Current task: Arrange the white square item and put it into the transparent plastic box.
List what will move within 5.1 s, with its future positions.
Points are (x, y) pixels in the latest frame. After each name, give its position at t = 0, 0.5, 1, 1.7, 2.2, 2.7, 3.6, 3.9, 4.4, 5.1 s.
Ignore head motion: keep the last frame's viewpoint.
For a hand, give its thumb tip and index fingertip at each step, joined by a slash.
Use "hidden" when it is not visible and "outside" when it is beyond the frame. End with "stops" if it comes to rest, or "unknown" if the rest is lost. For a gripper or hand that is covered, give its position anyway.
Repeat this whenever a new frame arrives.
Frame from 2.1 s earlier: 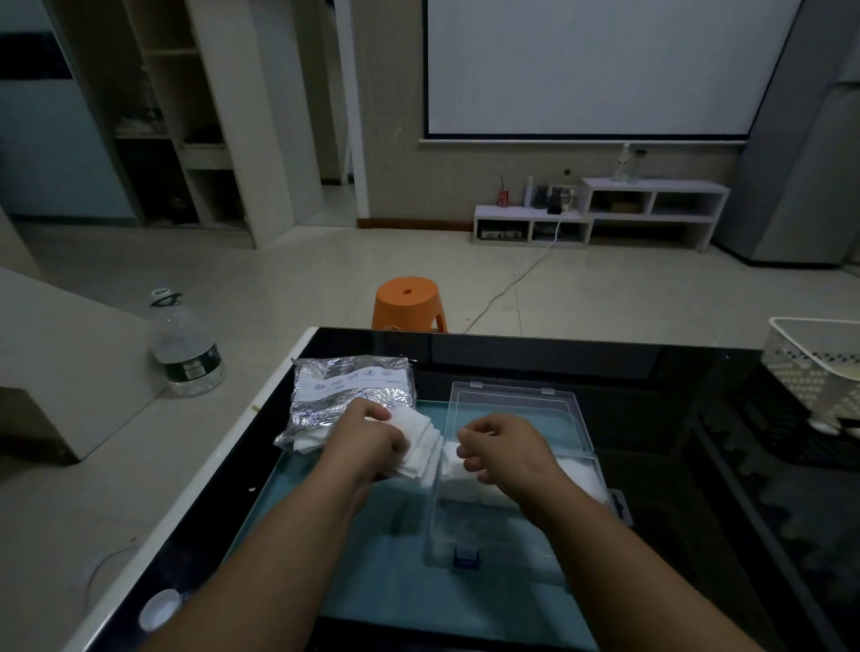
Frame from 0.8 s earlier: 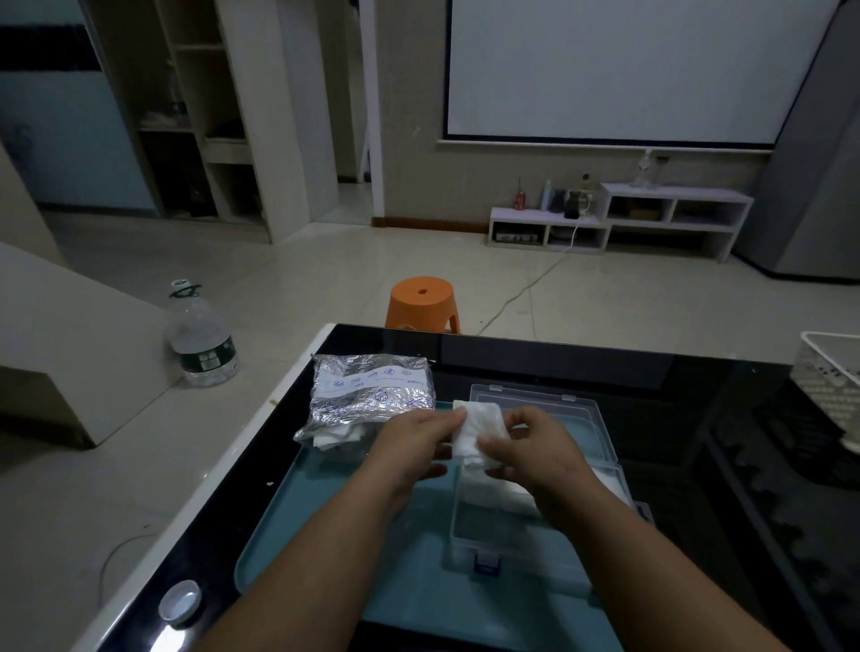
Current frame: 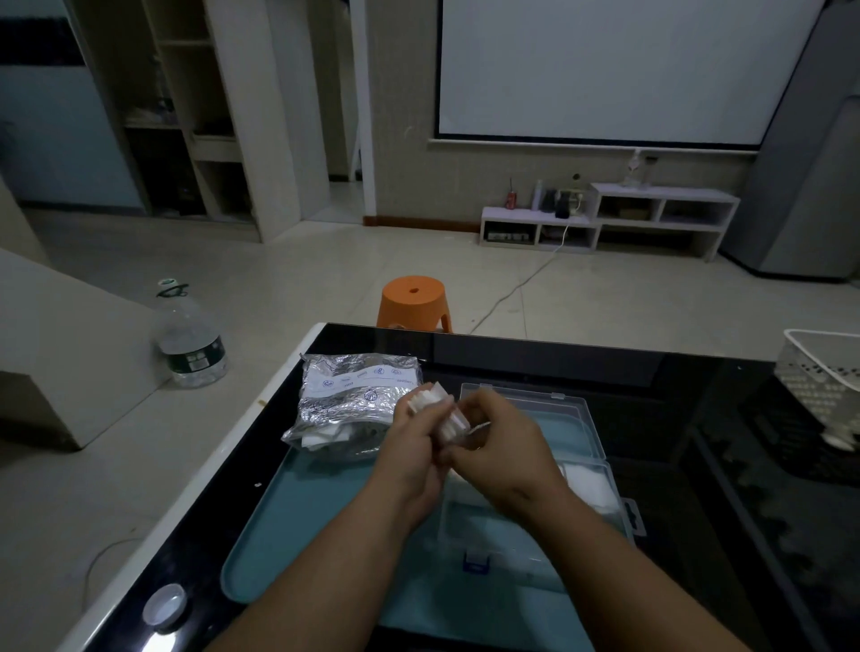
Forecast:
stack of white cotton pads: (441, 413) (444, 435) (437, 432) (455, 438) (451, 432) (470, 506) (469, 527) stops
left hand: (453, 403)/(444, 386) (435, 387)/(457, 398) (459, 439)/(446, 389) (481, 457)/(486, 404) (448, 430)/(450, 425) (456, 497)/(448, 477) (464, 489)/(462, 496) (424, 433)/(424, 428) (335, 404)/(329, 377) (305, 424)/(307, 423)
right hand: (440, 439)/(451, 415) (433, 445)/(435, 431) (438, 462)/(458, 362) (442, 471)/(449, 358) (483, 440)/(491, 440) (482, 504)/(484, 501) (493, 510)/(482, 512) (487, 460)/(474, 461) (408, 414)/(419, 382) (396, 413)/(395, 403)

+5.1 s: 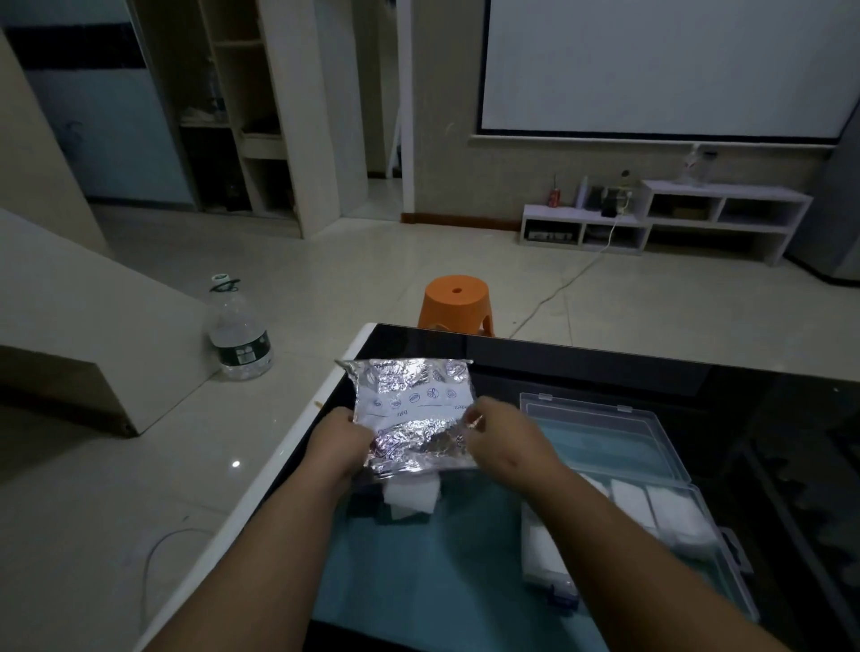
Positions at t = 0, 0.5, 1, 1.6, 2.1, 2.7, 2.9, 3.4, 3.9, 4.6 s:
silver foil bag: (415, 414) (420, 404) (433, 429) (437, 424) (440, 421) (440, 403) (445, 392) (436, 393) (438, 403) (438, 403)
stack of white cotton pads: hidden hidden (421, 546) (421, 546) (421, 546) (421, 546) (421, 546) (421, 546) (421, 546) (432, 573)
small stack of white cotton pads: hidden (471, 563) (471, 563) (471, 563) (471, 563) (471, 563) (471, 563) (471, 563) (471, 563) (484, 604)
left hand: (367, 432)/(369, 431) (367, 439)/(372, 410) (399, 428)/(396, 414) (406, 410)/(402, 402) (405, 417)/(402, 412) (398, 414)/(396, 411) (386, 443)/(387, 431) (384, 423)/(361, 410) (403, 425)/(395, 433) (436, 560)/(413, 539)
right hand: (464, 427)/(461, 415) (462, 403)/(484, 400) (468, 408)/(479, 409) (459, 409)/(466, 420) (454, 420)/(466, 434) (472, 418)/(478, 412) (480, 412)/(485, 402) (496, 423)/(495, 412) (482, 479)/(474, 477) (489, 553)/(486, 524)

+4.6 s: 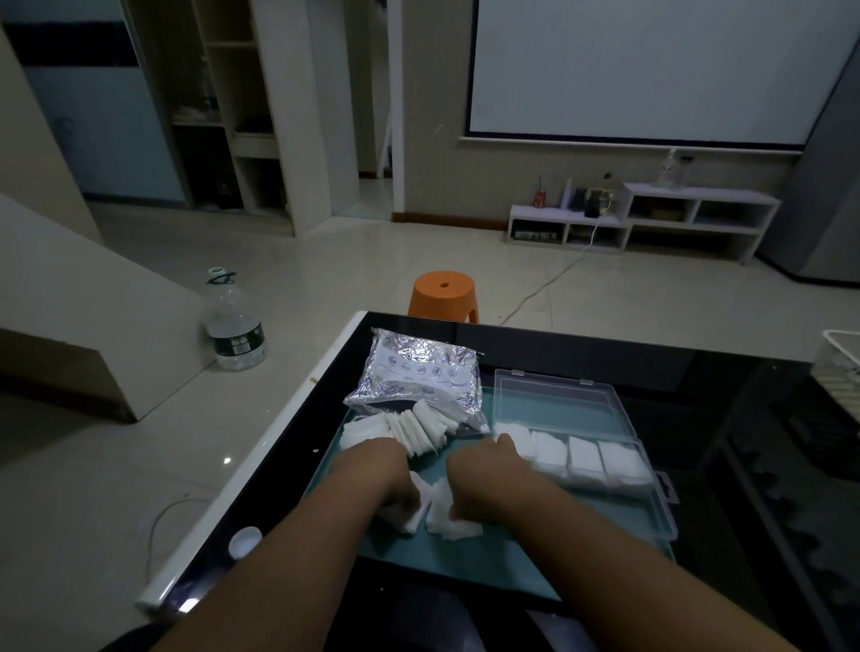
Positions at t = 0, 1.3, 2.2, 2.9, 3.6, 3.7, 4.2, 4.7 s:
stack of white cotton pads: (413, 503) (425, 428) (499, 436) (509, 431) (512, 430) (514, 427) (502, 396) (490, 403)
small stack of white cotton pads: (451, 514) (467, 433) (516, 407) (514, 405) (515, 409) (517, 411) (504, 392) (492, 399)
left hand: (417, 499)/(398, 483) (424, 423)/(418, 415) (479, 435)/(488, 431) (489, 439)/(507, 423) (492, 444)/(505, 411) (492, 448)/(508, 413) (492, 403)/(492, 400) (498, 391)/(513, 390)
right hand: (462, 495)/(461, 473) (478, 442)/(469, 407) (530, 403)/(518, 393) (523, 395)/(517, 381) (527, 389)/(519, 382) (524, 393)/(520, 385) (513, 402)/(523, 390) (497, 417)/(515, 409)

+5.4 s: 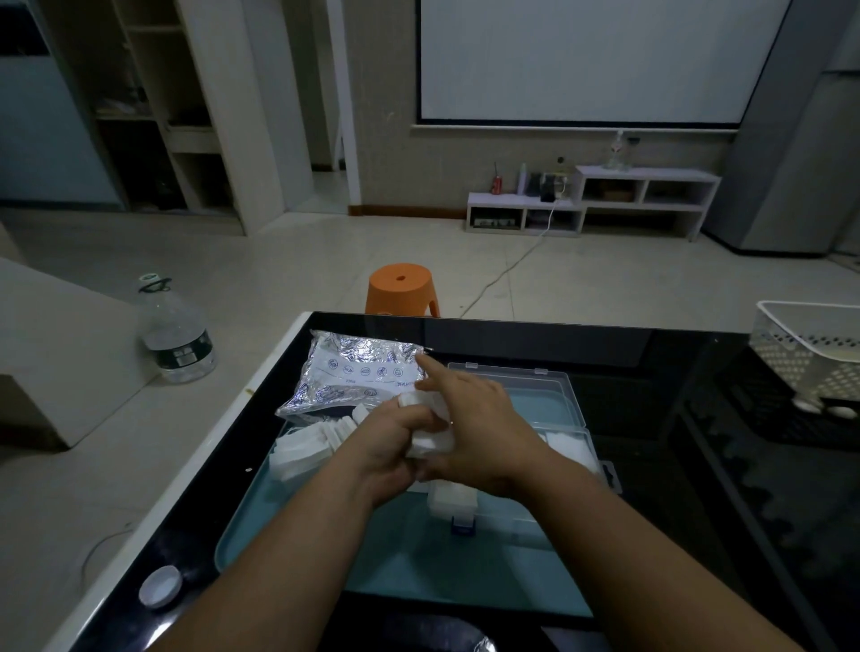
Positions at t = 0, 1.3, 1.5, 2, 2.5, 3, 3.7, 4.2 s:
stack of white cotton pads: (427, 422) (467, 394) (471, 391) (454, 407) (445, 415) (457, 452) (458, 480) (458, 484)
small stack of white cotton pads: (427, 419) (467, 394) (471, 391) (454, 407) (445, 415) (457, 452) (458, 480) (458, 484)
single white cotton pad: hidden (418, 475) (416, 433) (445, 412) hidden hidden hidden hidden
left hand: (444, 427)/(454, 400) (397, 459)/(402, 456) (414, 428)/(409, 420) (442, 413)/(426, 410) (439, 410)/(413, 398) (442, 445)/(428, 428) (445, 459)/(437, 449) (444, 466)/(437, 458)
right hand: (411, 459)/(415, 345) (471, 402)/(474, 400) (476, 399)/(478, 395) (467, 423)/(461, 413) (465, 417)/(463, 402) (467, 452)/(472, 437) (459, 471)/(467, 465) (460, 477)/(465, 475)

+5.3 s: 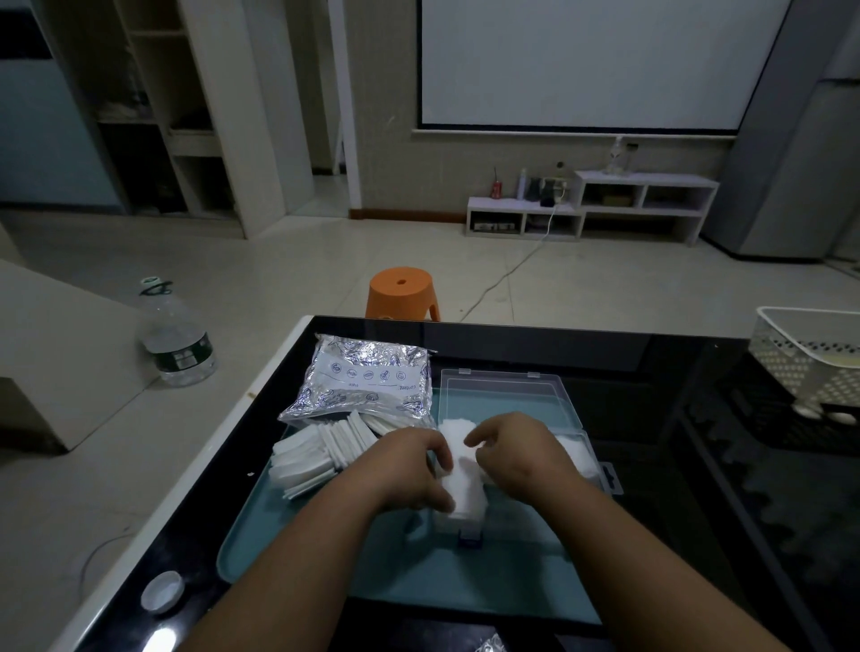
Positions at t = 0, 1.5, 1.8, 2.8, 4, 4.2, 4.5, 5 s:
stack of white cotton pads: (298, 456) (298, 456) (298, 456) (298, 456) (334, 442) (370, 422) (429, 419) (464, 422)
left hand: (451, 507)/(450, 471) (455, 509)/(457, 469) (456, 513)/(456, 470) (423, 456)/(421, 438) (344, 442)/(320, 452) (381, 430)/(378, 423) (426, 425)/(416, 395) (455, 419)/(445, 411)
right hand: (482, 447)/(463, 434) (479, 475)/(461, 444) (461, 503)/(468, 484) (479, 448)/(458, 437) (455, 437)/(433, 435) (462, 429)/(441, 426) (464, 411)/(477, 402) (485, 416)/(495, 405)

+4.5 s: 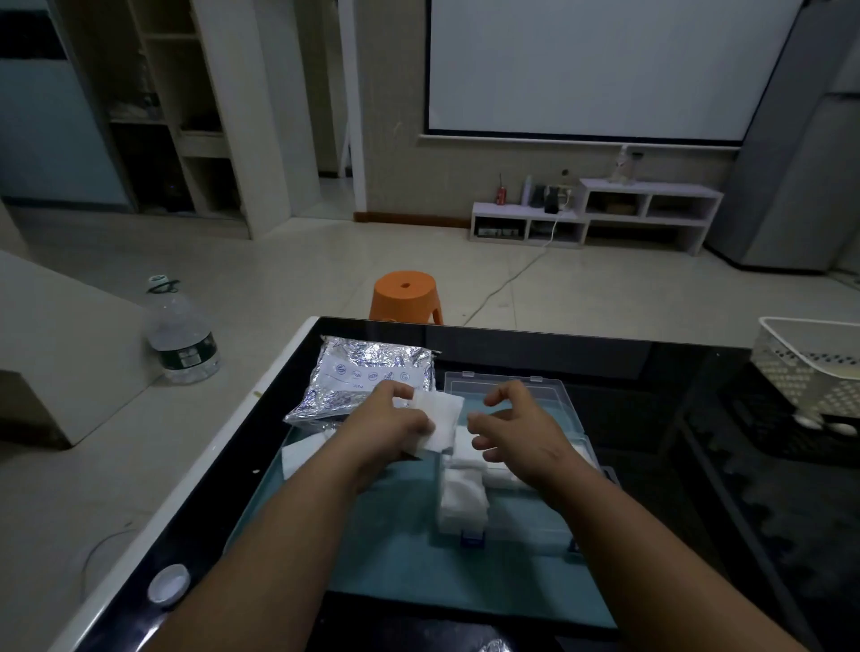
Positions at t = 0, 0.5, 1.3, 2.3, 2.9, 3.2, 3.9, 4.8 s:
stack of white cotton pads: (435, 419) (470, 424) (437, 423) (453, 434) (442, 422) (471, 416) (513, 479) (506, 503)
left hand: (432, 426)/(422, 396) (461, 421)/(450, 413) (452, 421)/(441, 388) (478, 440)/(483, 396) (446, 405)/(445, 400) (466, 393)/(478, 400) (497, 461)/(488, 448) (503, 505)/(500, 482)
right hand: (470, 413)/(482, 404) (490, 418)/(500, 407) (451, 430)/(480, 410) (438, 466)/(450, 349) (477, 405)/(486, 386) (484, 428)/(501, 416) (523, 475)/(523, 468) (508, 513)/(512, 497)

